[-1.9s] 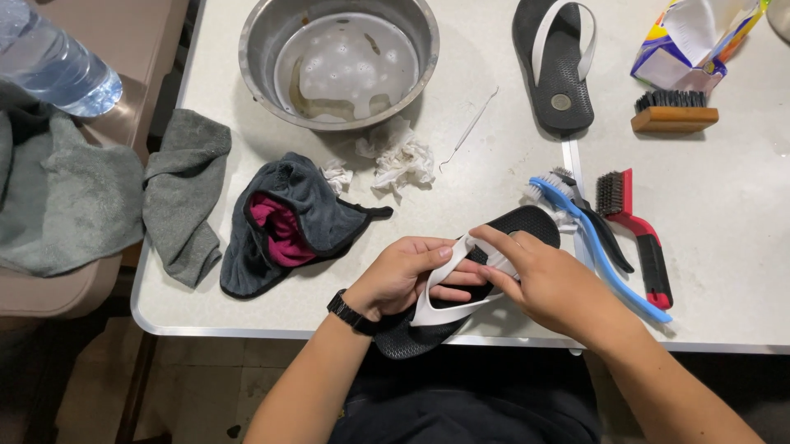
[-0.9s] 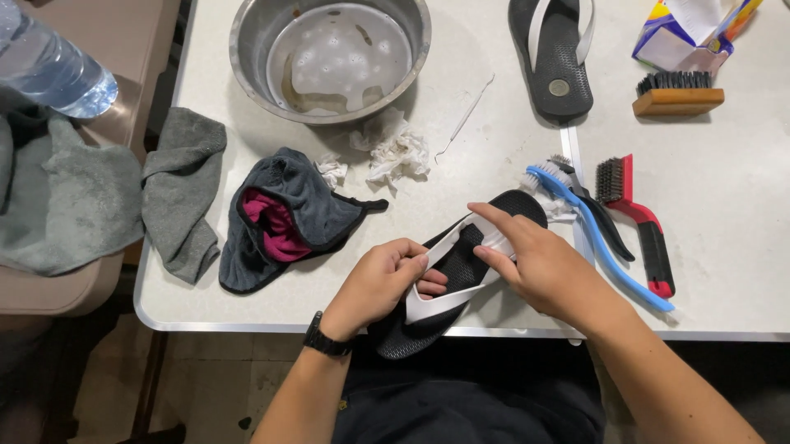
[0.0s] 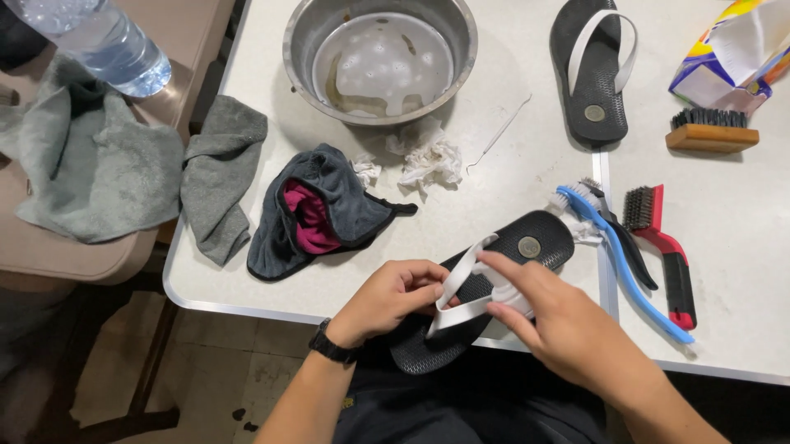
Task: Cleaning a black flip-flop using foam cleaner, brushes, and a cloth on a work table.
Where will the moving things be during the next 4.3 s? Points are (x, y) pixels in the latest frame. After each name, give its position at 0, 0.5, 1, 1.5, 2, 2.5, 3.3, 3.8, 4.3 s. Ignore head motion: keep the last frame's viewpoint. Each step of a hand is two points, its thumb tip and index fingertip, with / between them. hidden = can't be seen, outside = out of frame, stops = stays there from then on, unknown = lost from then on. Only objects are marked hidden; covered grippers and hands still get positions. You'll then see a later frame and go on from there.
black flip-flop with white straps: (479, 291) (478, 296) (477, 294) (481, 296) (489, 297) (495, 294) (501, 296) (499, 309) (508, 322)
foam cleaner pump bottle: (510, 290) (492, 305) (494, 308) (528, 281) (548, 131) stops
blue long-handled brush: (618, 260) (618, 260) (618, 260) (618, 260) (614, 255) (610, 249) (615, 272) (563, 284) (558, 277)
left hand: (446, 289)/(459, 287) (446, 295)/(460, 291) (445, 296)/(460, 293) (446, 297)/(461, 293) (460, 298)/(471, 297) (459, 292)/(471, 289) (453, 303)/(482, 262) (453, 309)/(495, 265) (471, 321)/(513, 308)
right hand: (492, 309)/(481, 254) (466, 323)/(462, 277) (468, 325)/(466, 282) (498, 301)/(504, 227) (527, 144)/(595, 61) (616, 301)/(630, 266) (623, 323)/(629, 301) (575, 330)/(577, 299) (571, 317)/(569, 293)

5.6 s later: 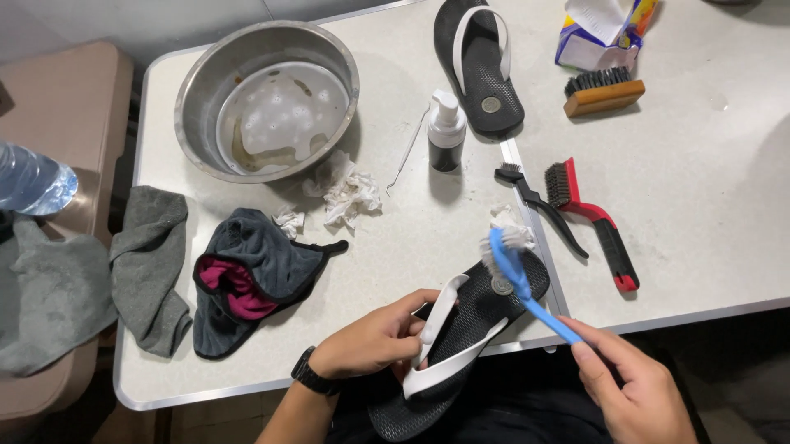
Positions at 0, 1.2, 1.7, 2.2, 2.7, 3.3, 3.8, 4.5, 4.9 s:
black flip-flop with white straps: (462, 338) (458, 330) (458, 331) (431, 362) (421, 345) (415, 337) (410, 356) (385, 307) (403, 283)
blue long-handled brush: (536, 307) (517, 311) (524, 304) (541, 300) (523, 300) (520, 318) (495, 336) (483, 345) (462, 361)
left hand: (424, 348)/(455, 304) (414, 346)/(446, 296) (414, 346)/(446, 296) (398, 337)/(435, 326) (386, 324)/(431, 316) (389, 289)/(403, 273) outside (424, 382)/(383, 336) (455, 378)/(384, 313)
right hand: (578, 348)/(556, 322) (530, 353)/(523, 304) (541, 343)/(526, 293) (575, 306)/(545, 299) (551, 299)/(522, 286) (554, 330)/(523, 303) (524, 357)/(496, 320) (482, 369)/(462, 349) (462, 386)/(445, 356)

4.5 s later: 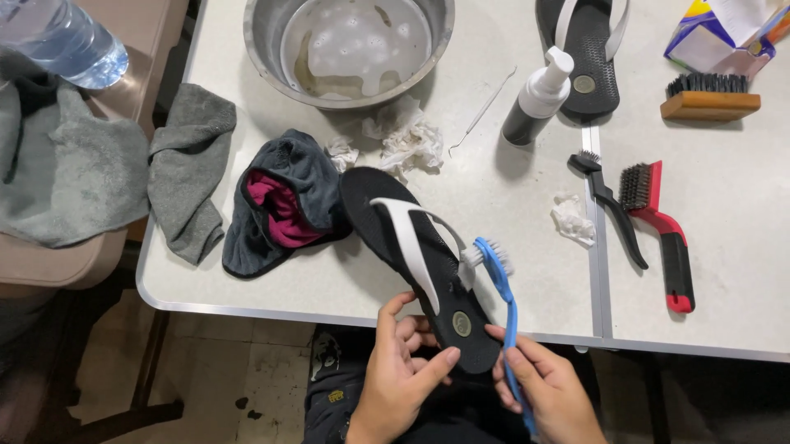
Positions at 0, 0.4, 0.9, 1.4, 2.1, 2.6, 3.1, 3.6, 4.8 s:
black flip-flop with white straps: (422, 266) (451, 246) (467, 211) (470, 167) (465, 170) (463, 167) (461, 168) (459, 166) (455, 163)
blue long-handled brush: (511, 327) (487, 337) (554, 304) (524, 257) (521, 257) (519, 257) (520, 252) (498, 261) (529, 232)
left hand: (455, 349)/(416, 295) (493, 352)/(435, 271) (439, 320)/(462, 263) (402, 256)/(433, 209) (407, 246)/(430, 208) (405, 246)/(426, 204) (404, 246)/(425, 204) (403, 244)/(423, 202) (414, 250)/(432, 205)
right hand: (507, 350)/(486, 326) (485, 361)/(468, 329) (563, 353)/(564, 296) (534, 304)/(530, 248) (529, 302)/(525, 248) (531, 303)/(525, 249) (537, 295)/(526, 242) (511, 312)/(504, 253) (549, 273)/(534, 226)

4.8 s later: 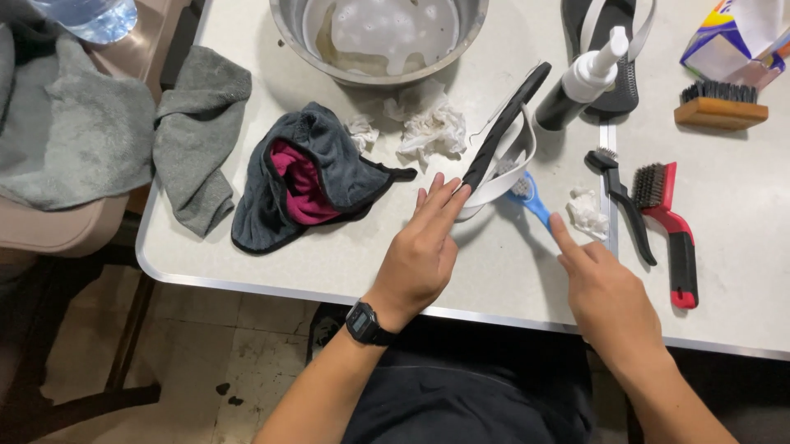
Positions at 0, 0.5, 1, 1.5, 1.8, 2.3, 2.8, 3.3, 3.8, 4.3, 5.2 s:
black flip-flop with white straps: (491, 148) (496, 152) (489, 157) (486, 157) (485, 155) (482, 155) (478, 154) (469, 152) (460, 157) (462, 163) (459, 235)
blue long-handled brush: (549, 224) (545, 207) (560, 239) (517, 260) (528, 252) (530, 244) (531, 239) (531, 240) (520, 250) (561, 249) (544, 178)
left hand: (441, 235)/(464, 189) (426, 221)/(462, 183) (422, 230)/(462, 188) (414, 231)/(454, 188) (417, 230)/(453, 191) (422, 227)/(449, 192) (417, 225)/(439, 190) (415, 224)/(436, 183) (412, 222)/(427, 178) (413, 228)/(427, 184) (426, 300)/(426, 257)
right hand: (567, 265)/(555, 218) (582, 248)/(548, 201) (571, 281)/(565, 229) (530, 304)/(517, 251) (538, 294)/(530, 242) (542, 287)/(533, 237) (542, 282)/(533, 231) (543, 283)/(534, 227) (535, 298)/(526, 245) (564, 293)/(567, 243) (503, 209)/(495, 212)

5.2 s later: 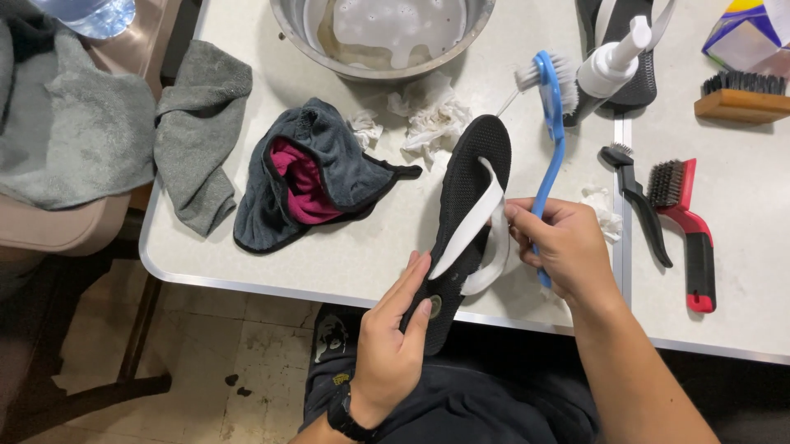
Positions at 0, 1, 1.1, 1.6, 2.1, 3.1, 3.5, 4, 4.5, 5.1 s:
black flip-flop with white straps: (462, 234) (453, 265) (450, 264) (459, 284) (513, 292) (532, 277) stops
blue long-handled brush: (551, 175) (577, 188) (562, 210) (518, 227) (551, 212) (571, 310) (553, 329) (559, 321) (571, 310) (560, 317)
left hand: (426, 303)/(427, 258) (475, 215)/(482, 216) (467, 239)/(474, 231) (449, 250)/(455, 248) (478, 285)/(481, 287) (469, 268)/(493, 259) (472, 270)/(496, 269) (469, 274)/(489, 269) (467, 274)/(490, 266) (467, 273)/(490, 260)
right hand: (508, 208)/(499, 210) (519, 234)/(512, 235) (497, 259)/(499, 245) (487, 266)/(485, 260) (529, 266)/(525, 255) (559, 353)/(555, 323) (547, 366)/(544, 336) (554, 361)/(554, 331) (564, 351)/(562, 325) (554, 360)/(541, 331)

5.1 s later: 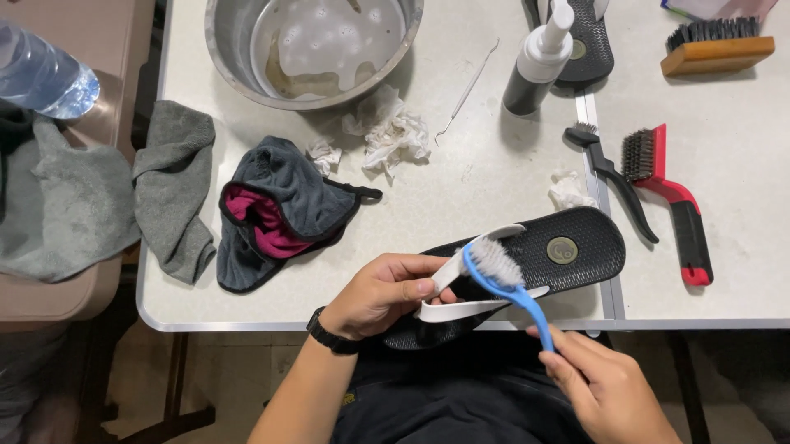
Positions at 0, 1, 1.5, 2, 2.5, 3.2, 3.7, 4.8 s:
black flip-flop with white straps: (501, 275) (501, 274) (496, 265) (482, 278) (474, 287) (479, 292) (468, 296) (465, 289)
blue long-handled brush: (538, 317) (635, 282) (561, 304) (629, 237) (661, 218) (619, 280) stops
small crumpled white tissue: (570, 190) (570, 190) (570, 190) (570, 190) (570, 190) (570, 190) (528, 242) (438, 270)
left hand: (432, 287)/(461, 267) (433, 285)/(462, 261) (430, 284)/(459, 257) (421, 290)/(456, 265) (424, 296)/(457, 274) (426, 297)/(458, 275) (420, 294)/(457, 272) (428, 295)/(451, 294)
right hand: (547, 359)/(531, 330) (611, 326)/(597, 292) (560, 340)/(551, 312) (628, 287)/(638, 263) (663, 261)/(654, 241) (577, 199)/(537, 184) (546, 249)/(520, 222) (460, 276)/(448, 256)

